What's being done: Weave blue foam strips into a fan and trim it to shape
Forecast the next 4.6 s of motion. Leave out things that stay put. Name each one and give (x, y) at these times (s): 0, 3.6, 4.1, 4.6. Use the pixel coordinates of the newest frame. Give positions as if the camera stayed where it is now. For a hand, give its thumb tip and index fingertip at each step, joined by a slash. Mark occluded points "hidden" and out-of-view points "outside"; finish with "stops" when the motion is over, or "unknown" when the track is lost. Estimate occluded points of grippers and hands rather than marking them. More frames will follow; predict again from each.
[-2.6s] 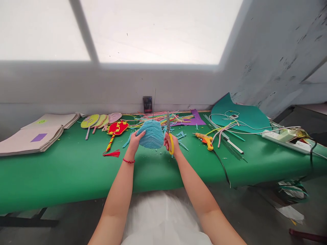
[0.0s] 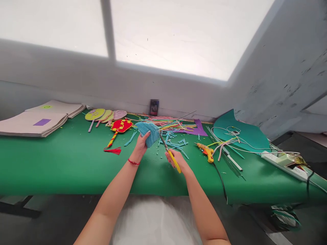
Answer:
blue woven fan on a wire stem: (149, 133) (153, 136) stops
left hand: (150, 132)/(149, 128) (156, 135)/(154, 132) stops

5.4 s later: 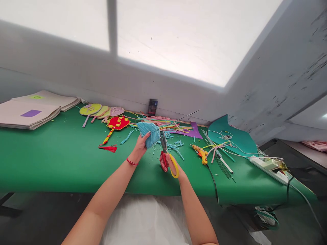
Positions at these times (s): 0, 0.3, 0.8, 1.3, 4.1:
blue woven fan on a wire stem: (149, 133) (151, 134) (160, 139) (165, 135) (155, 128)
scissors with red and yellow handles: (167, 154) (166, 154) (176, 147) (183, 145) (169, 147)
left hand: (151, 132)/(151, 130) (152, 133)/(151, 130) (162, 144)/(160, 136) (162, 141)/(160, 131) (156, 135)/(154, 131)
right hand: (167, 153)/(161, 161) (167, 153)/(161, 161) (174, 142)/(169, 147) (176, 140)/(177, 141) (165, 143)/(163, 149)

